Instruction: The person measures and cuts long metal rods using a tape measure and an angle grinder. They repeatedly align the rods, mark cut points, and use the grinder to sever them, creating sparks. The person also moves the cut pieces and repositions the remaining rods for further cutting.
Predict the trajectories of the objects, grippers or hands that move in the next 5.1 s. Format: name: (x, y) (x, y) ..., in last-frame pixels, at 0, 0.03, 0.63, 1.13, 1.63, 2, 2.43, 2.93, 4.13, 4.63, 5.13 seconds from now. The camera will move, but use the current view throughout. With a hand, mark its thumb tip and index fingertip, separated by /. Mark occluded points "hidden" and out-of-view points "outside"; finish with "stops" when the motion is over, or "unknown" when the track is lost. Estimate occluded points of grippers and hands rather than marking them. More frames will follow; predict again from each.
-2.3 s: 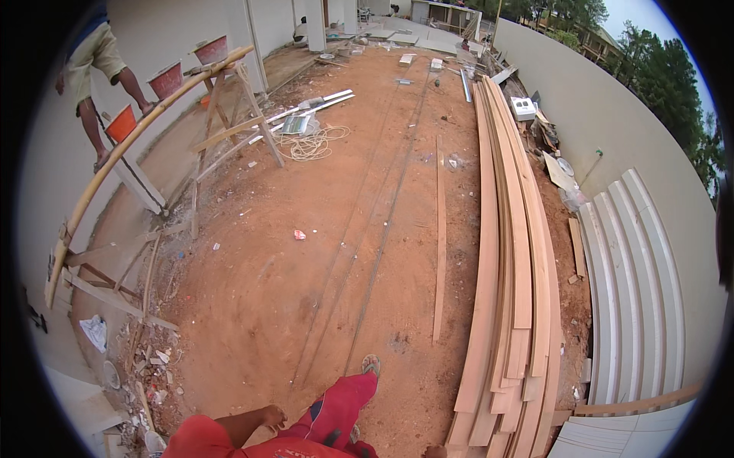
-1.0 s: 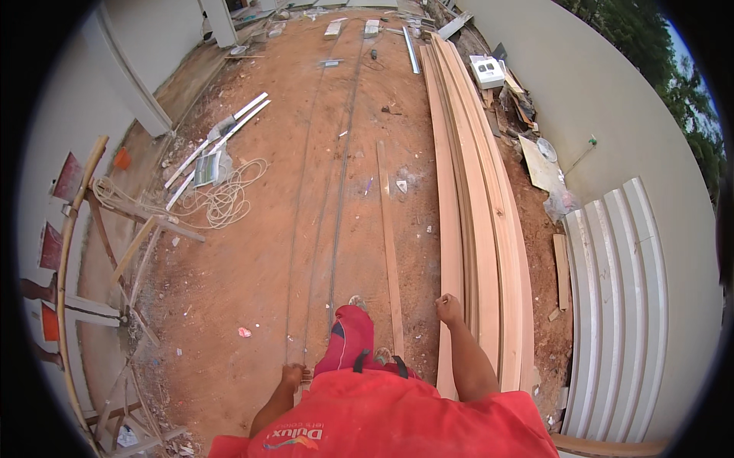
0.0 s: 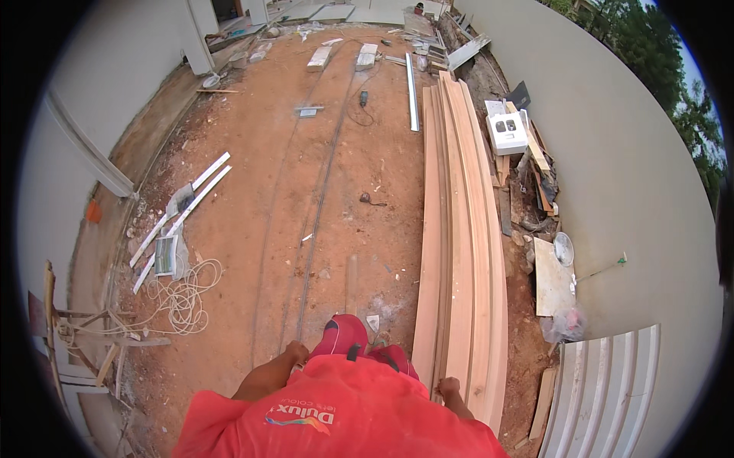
short grey metal bar: (309, 108) (309, 108) (309, 108) (309, 108) (309, 108) (309, 108) (309, 108) (307, 108) (317, 104) (325, 101) (325, 101)
bundle of long metal rods: (320, 206) (320, 206) (320, 206) (320, 206) (320, 206) (320, 206) (320, 206) (320, 206) (342, 125) (341, 125) (337, 149)
left hand: (308, 355)/(302, 351) (312, 356)/(305, 353) (341, 222)/(345, 220) (375, 160)/(371, 164) (387, 95)/(385, 98) (385, 97)/(383, 102) (340, 117)/(341, 119) (334, 125)/(335, 127) (340, 133)/(336, 135) (342, 134)/(339, 132) (343, 143)/(337, 141)
right hand: (438, 377)/(437, 379) (444, 363)/(443, 364) (424, 210)/(428, 210) (408, 135)/(409, 133) (419, 115)/(420, 116) (424, 82)/(425, 83) (361, 114)/(357, 114) (314, 120)/(310, 111) (327, 107)/(326, 104) (324, 114)/(321, 111) (335, 132)/(335, 131)

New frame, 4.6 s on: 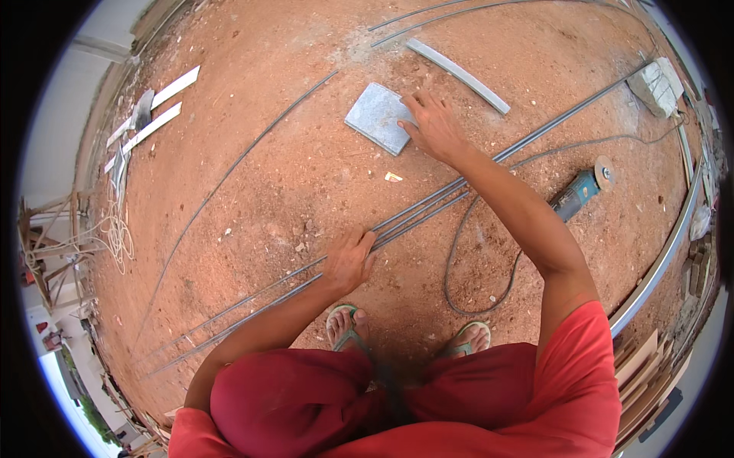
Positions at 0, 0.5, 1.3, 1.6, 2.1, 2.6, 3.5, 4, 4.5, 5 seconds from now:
grey square tiles: (380, 118) (380, 118) (380, 118) (380, 118) (380, 118) (377, 113) (412, 152) (424, 154) (419, 180) (425, 196)
bundle of long metal rods: (413, 214) (354, 255) (402, 227) (411, 217) (408, 208) (396, 217) (397, 222) (396, 223) (388, 229) (384, 231)
left hand: (374, 254)/(373, 238) (354, 274)/(356, 248) (344, 271)/(349, 253) (339, 271)/(343, 257) (338, 266)/(336, 261) (334, 268)/(338, 261) (330, 269)/(335, 264) (337, 267)/(334, 262) (336, 268)/(333, 263) (339, 263)/(334, 261)
right hand: (404, 123)/(406, 102) (361, 231)/(360, 228) (436, 127)/(438, 108) (493, 115)/(499, 101) (501, 136)/(505, 126) (382, 150)/(385, 102) (427, 187)/(414, 120) (426, 177)/(428, 115) (424, 203)/(420, 138) (421, 202)/(419, 139)

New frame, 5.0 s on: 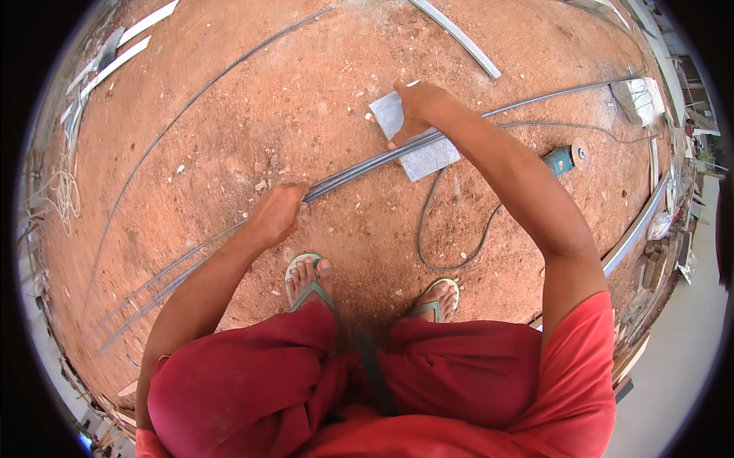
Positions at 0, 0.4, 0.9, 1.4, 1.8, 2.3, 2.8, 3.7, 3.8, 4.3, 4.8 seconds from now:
teal angle grinder: (562, 159) (562, 159) (562, 159) (562, 159) (562, 159) (575, 177) (687, 255) (634, 249) (634, 249) (603, 242) (572, 209)
bundle of long metal rods: (358, 171) (368, 163) (396, 156) (405, 153) (423, 147) (603, 172) stops
left hand: (302, 206)/(297, 204) (300, 206)/(296, 201) (298, 204)/(296, 200) (296, 204)/(295, 198) (298, 208)/(290, 201) (452, 186)/(431, 174) (638, 213)/(609, 232) (549, 277)/(546, 266) (548, 277)/(544, 269) (538, 285)/(536, 276) (508, 273)/(502, 247)
right hand: (398, 147)/(403, 86) (473, 143)/(486, 134) (442, 158)/(454, 136) (444, 165)/(453, 149) (550, 169)/(554, 190) (551, 165)/(548, 172) (653, 233)/(629, 212) (616, 259)/(587, 213) (614, 259)/(585, 213) (601, 256)/(571, 220) (544, 214)/(554, 208)

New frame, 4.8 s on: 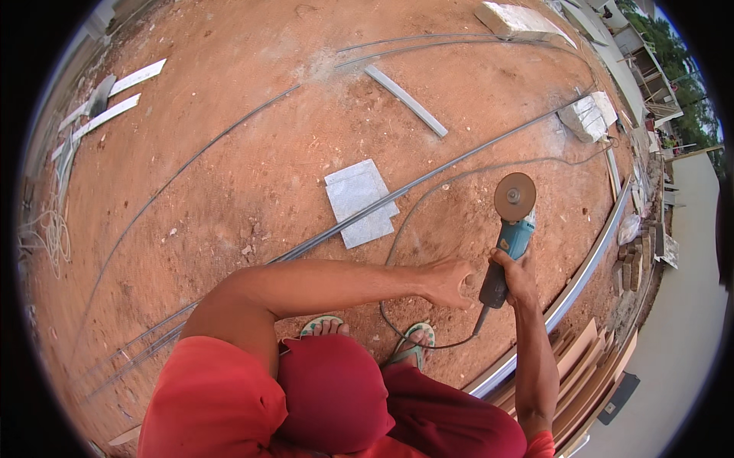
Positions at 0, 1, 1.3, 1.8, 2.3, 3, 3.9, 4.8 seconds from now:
teal angle grinder: (512, 240) (447, 194) stops
left hand: (468, 306)/(461, 284) (312, 245)/(302, 250) stops
right hand: (495, 249)/(505, 242) (445, 216)/(466, 187) stops

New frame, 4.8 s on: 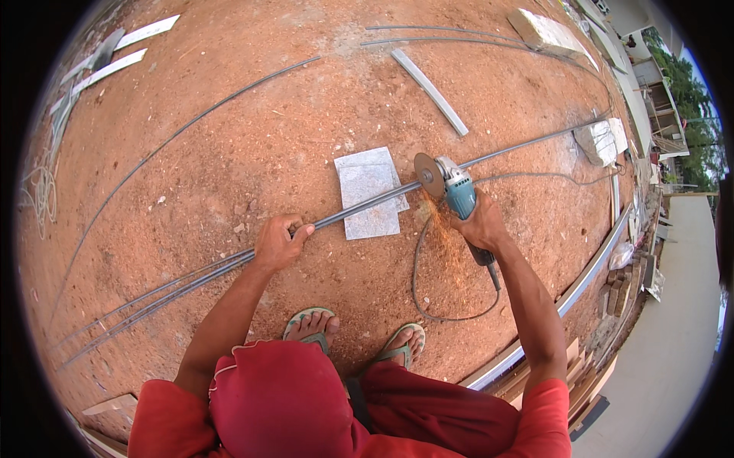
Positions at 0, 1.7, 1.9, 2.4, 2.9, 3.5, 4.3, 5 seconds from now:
teal angle grinder: (459, 194) (459, 193) (470, 195) (528, 236) (550, 260) (551, 251) stops
bundle of long metal rods: (353, 210) (354, 208) (360, 207) (363, 202) (367, 196) (371, 189) (373, 191) (375, 194)
left hand: (312, 229)/(299, 236) (312, 229)/(297, 235) (312, 229)/(300, 234) (310, 228)/(300, 233) (305, 225)/(296, 233) stops
right hand: (454, 220)/(474, 194) (455, 218)/(472, 196) (455, 220)/(474, 192) (488, 242)/(515, 221) (521, 246)/(506, 243) (507, 235)/(513, 238) (508, 232)/(513, 242) (508, 236)/(524, 245)

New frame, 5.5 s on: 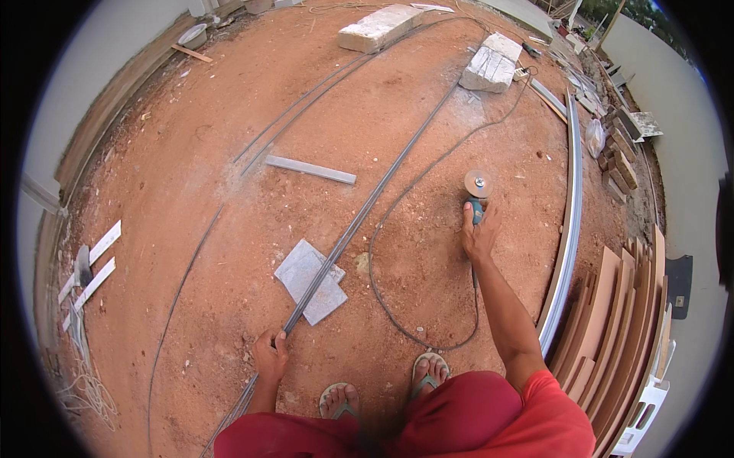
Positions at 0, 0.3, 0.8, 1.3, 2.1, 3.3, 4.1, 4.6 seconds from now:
bundle of long metal rods: (315, 282) (313, 284) (256, 202) (140, 42) (308, 293) (313, 291) (296, 318) (295, 316)
thin metal rod: hidden hidden hidden hidden hidden (412, 142) (422, 190) (468, 200)
left hand: (281, 334)/(275, 346) (279, 332)/(271, 349) (206, 299)/(199, 329) (78, 181)/(77, 231) (273, 346)/(265, 372) (271, 380)/(265, 403) (244, 357)/(244, 371) (250, 356)/(249, 373)
right hand: (465, 207)/(484, 201) (373, 207)/(375, 186) (320, 130)/(335, 116) outside (348, 230)/(377, 216) (338, 218)/(363, 201) (374, 258)/(391, 234) (424, 286)/(446, 256)

